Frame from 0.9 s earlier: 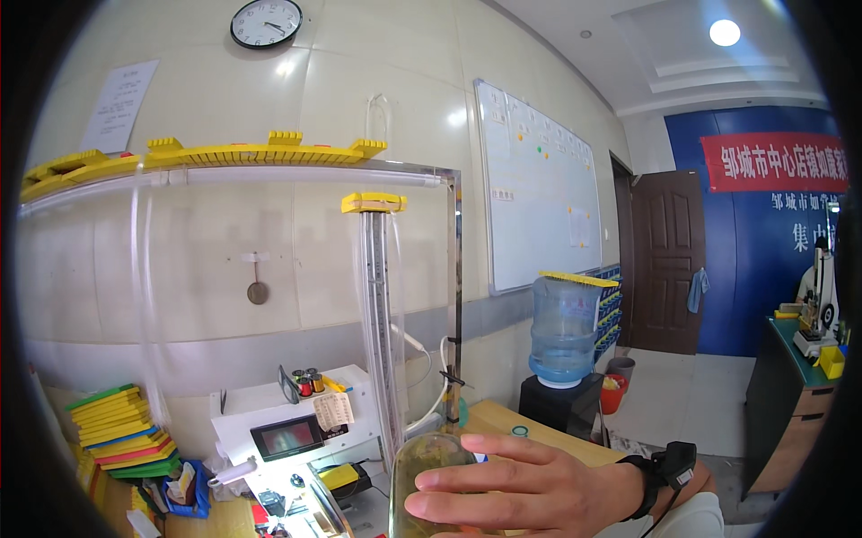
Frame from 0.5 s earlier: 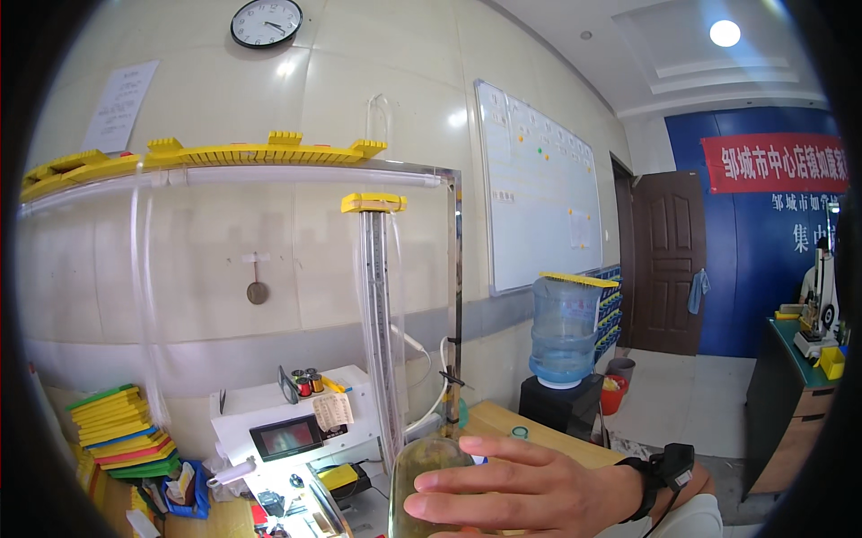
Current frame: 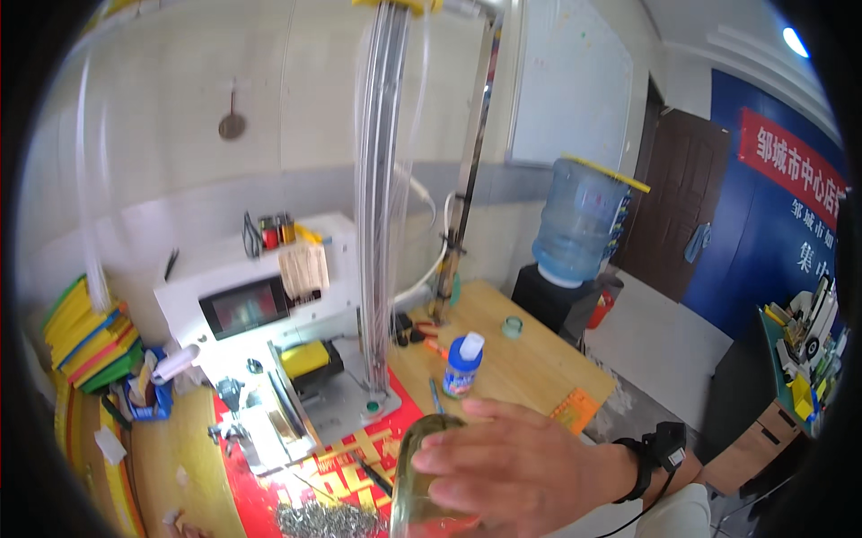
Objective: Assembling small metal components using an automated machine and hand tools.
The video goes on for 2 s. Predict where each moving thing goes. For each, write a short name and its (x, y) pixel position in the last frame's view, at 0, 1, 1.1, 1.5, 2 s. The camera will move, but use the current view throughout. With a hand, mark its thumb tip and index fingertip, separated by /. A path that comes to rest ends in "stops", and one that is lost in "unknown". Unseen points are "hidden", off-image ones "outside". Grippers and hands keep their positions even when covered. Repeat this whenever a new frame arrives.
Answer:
glass jar of tea: (438, 484) (452, 471) (452, 470) (485, 462) (559, 452)
right hand: outside/(426, 482) (452, 504)/(441, 441) (451, 504)/(441, 439) (482, 496)/(478, 415) (550, 470)/(557, 397)

